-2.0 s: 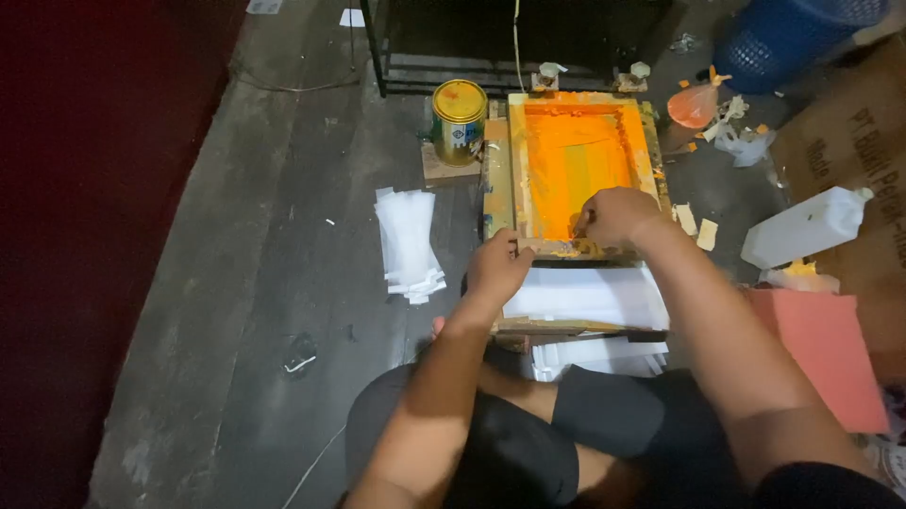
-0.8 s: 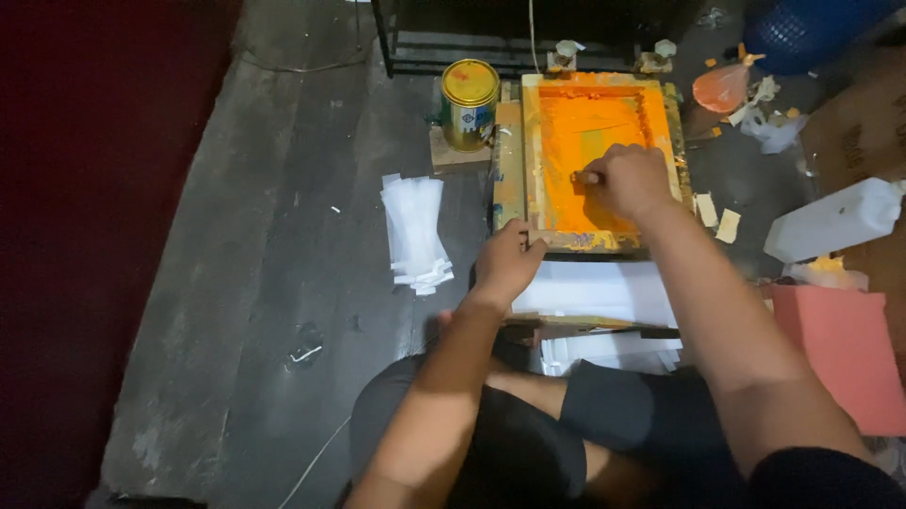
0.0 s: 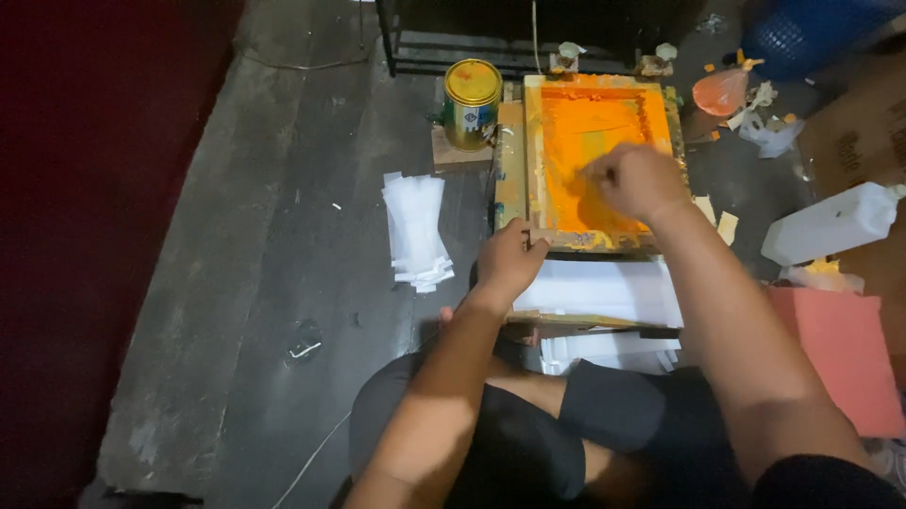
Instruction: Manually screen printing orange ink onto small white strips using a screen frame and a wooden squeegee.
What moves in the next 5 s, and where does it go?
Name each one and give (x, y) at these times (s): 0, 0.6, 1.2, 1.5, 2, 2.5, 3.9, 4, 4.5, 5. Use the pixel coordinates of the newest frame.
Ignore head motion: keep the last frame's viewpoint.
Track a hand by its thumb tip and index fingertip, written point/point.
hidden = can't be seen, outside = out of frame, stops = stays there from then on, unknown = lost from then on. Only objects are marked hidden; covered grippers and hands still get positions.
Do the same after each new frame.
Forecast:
wooden squeegee: (600, 173) (593, 160) (600, 212) (602, 224) (608, 155) (593, 170) (603, 142) (593, 163) (598, 192) (603, 235)
right hand: (607, 184)/(597, 176) (592, 174)/(582, 157) (603, 223)/(592, 203) (607, 234)/(595, 223) (613, 166)/(606, 161) (595, 180)/(587, 164) (606, 158)/(597, 141) (592, 180)/(585, 160) (591, 204)/(587, 192) (609, 248)/(595, 227)

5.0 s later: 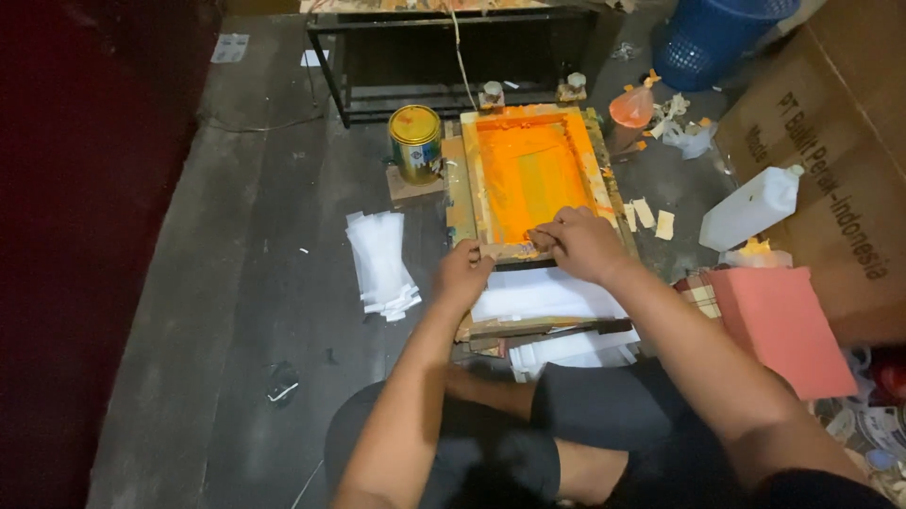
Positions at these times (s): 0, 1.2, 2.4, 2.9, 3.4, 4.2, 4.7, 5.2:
wooden squeegee: (549, 238) (616, 220) (612, 217) (620, 215) (638, 197) (636, 107) (630, 86) (626, 77)
wooden screen frame with orange ink: (535, 181) (554, 178) (549, 175) (552, 174) (565, 167) (557, 114) (549, 112) (543, 105)
left hand: (489, 256)/(478, 244) (493, 263)/(476, 251) (488, 263)/(470, 251) (491, 259)/(472, 250) (492, 244)/(470, 239) (487, 251)/(479, 231) (497, 267)/(491, 241) (525, 272)/(511, 243)
right hand: (556, 248)/(542, 232) (611, 242)/(593, 225) (593, 253)/(588, 225) (598, 245)/(593, 227) (612, 237)/(612, 215) (627, 136)/(626, 98) (632, 113)/(628, 74) (623, 104)/(625, 78)

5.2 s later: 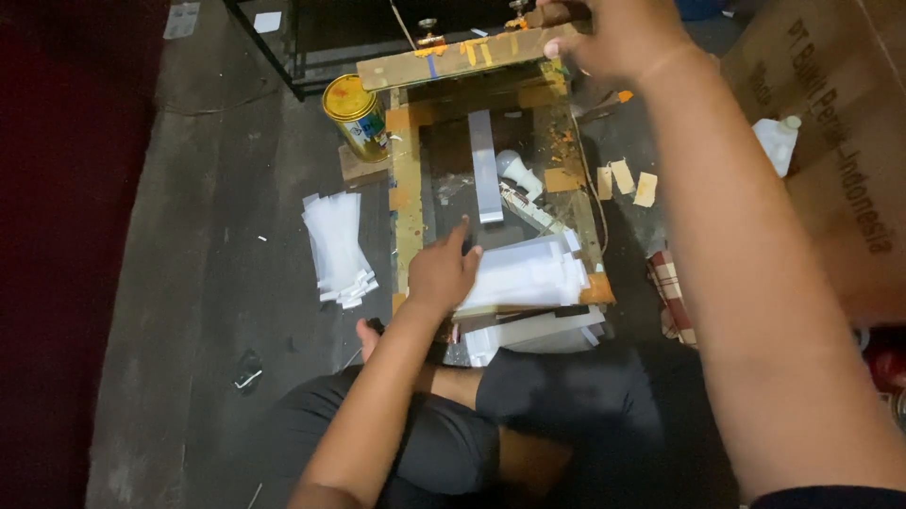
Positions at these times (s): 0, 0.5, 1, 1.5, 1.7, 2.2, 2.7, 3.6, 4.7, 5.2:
wooden squeegee: (555, 14) (565, 4) (570, 2) (565, 34) (569, 60) (572, 149) (564, 190) (584, 186) stops
wooden screen frame with orange ink: (464, 59) (471, 48) (474, 46) (468, 72) (476, 78) (484, 123) (486, 144) (497, 142) stops
translucent white strip: (484, 167) (487, 160) (472, 173) (484, 258) (489, 296) (479, 297) (478, 270) (478, 238) (504, 233) (514, 241)
left hand: (475, 252)/(461, 220) (484, 223)/(490, 190) (486, 223)/(485, 218) (453, 281)/(453, 263) (441, 296)/(448, 283) (417, 286)/(427, 273) (424, 273)/(431, 260) (454, 284)/(453, 249) (475, 283)/(465, 276) (478, 289)/(469, 281)
right hand: (560, 49)/(562, 13) (569, 40)/outside (569, 38)/(559, 3) (568, 62)/(554, 20) (569, 86)/(558, 45) (561, 171)/(556, 134) (561, 217)/(555, 191) (481, 262)/(478, 270) (511, 229)/(506, 227) (537, 209)/(538, 209)

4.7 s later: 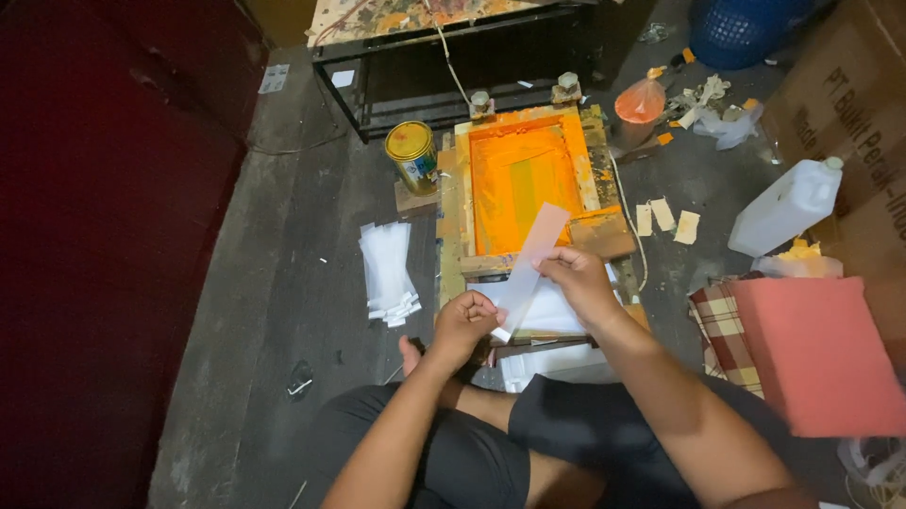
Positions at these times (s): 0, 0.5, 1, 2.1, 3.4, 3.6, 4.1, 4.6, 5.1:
left hand: (503, 318)/(494, 310) (506, 324)/(498, 316) (505, 324)/(497, 314) (486, 307)/(485, 295) (477, 300)/(467, 289) (477, 297)/(468, 289) (474, 292)/(473, 291) (481, 300)/(471, 293) (479, 305)/(468, 287)
right hand: (537, 267)/(533, 266) (563, 250)/(563, 251) (580, 237)/(578, 236) (584, 238)/(583, 232) (582, 243)/(583, 232) (578, 244)/(582, 231) (574, 243)/(585, 231) (582, 249)/(587, 233) (583, 253)/(580, 239)

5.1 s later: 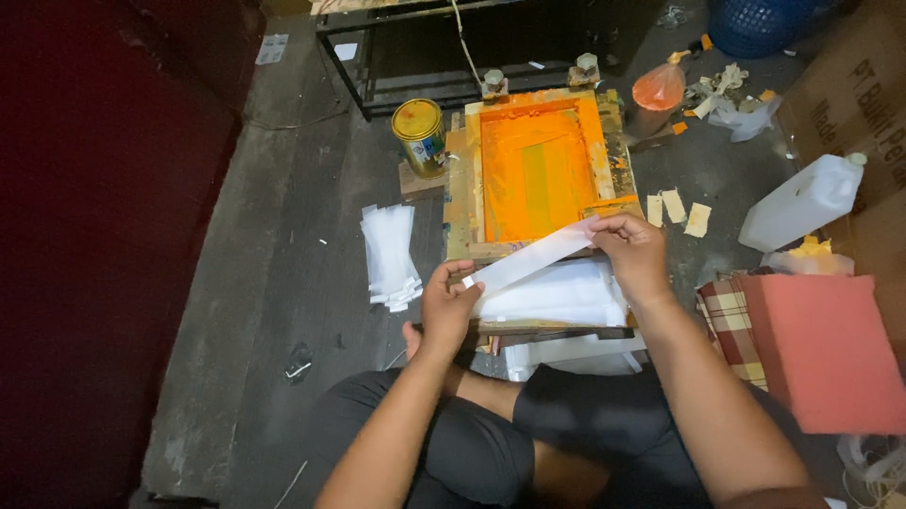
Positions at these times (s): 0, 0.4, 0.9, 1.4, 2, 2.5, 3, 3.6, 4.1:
translucent white strip: (532, 257) (535, 259) (518, 251) (432, 213) (342, 212) (335, 231) (358, 248) (338, 246) (337, 254)
left hand: (484, 287)/(473, 268) (487, 293)/(485, 274) (473, 288)/(484, 268) (415, 270)/(416, 249) (373, 258)/(365, 250) (382, 263)/(374, 266) (395, 275)/(383, 278) (403, 279)/(371, 270) (406, 267)/(369, 258)
right hand: (593, 237)/(591, 222) (596, 236)/(591, 224) (583, 219)/(572, 201) (493, 160)/(473, 146) (384, 168)/(361, 164) (358, 208)/(349, 196) (381, 239)/(375, 226) (400, 264)/(378, 236) (404, 265)/(378, 236)

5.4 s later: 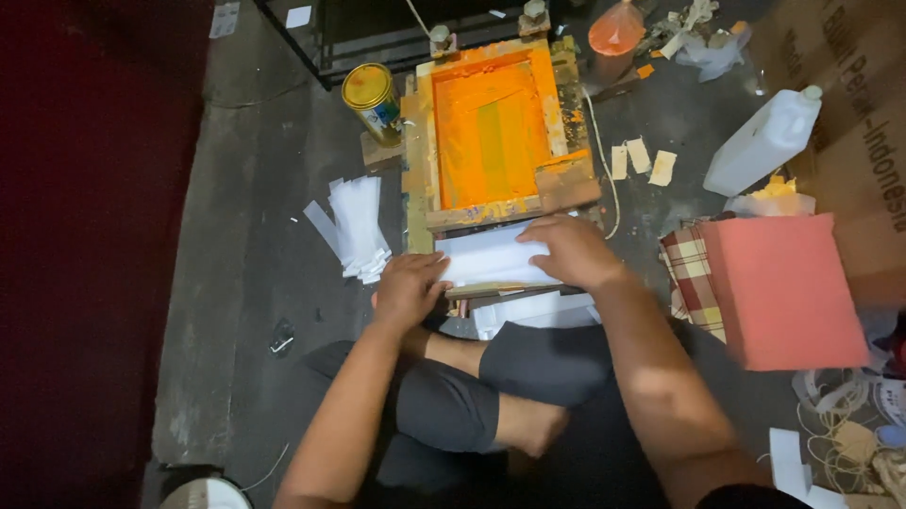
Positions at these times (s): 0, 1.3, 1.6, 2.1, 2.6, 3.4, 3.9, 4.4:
translucent white strip: hidden (490, 247) (480, 231) (498, 216) (512, 217) (510, 219) (506, 219) (494, 228)
left hand: (446, 286)/(449, 262) (447, 277)/(451, 262) (453, 272)/(450, 255) (472, 281)/(467, 260) (469, 278)/(464, 271) (449, 265)/(451, 258) (450, 264)/(445, 245) (439, 257)/(432, 249)
right hand: (535, 259)/(523, 243) (530, 254)/(525, 257) (522, 230)/(507, 227) (500, 232)/(499, 223) (512, 218)/(515, 211) (563, 190)/(568, 182) (579, 180)/(564, 180) (548, 203)/(547, 185)

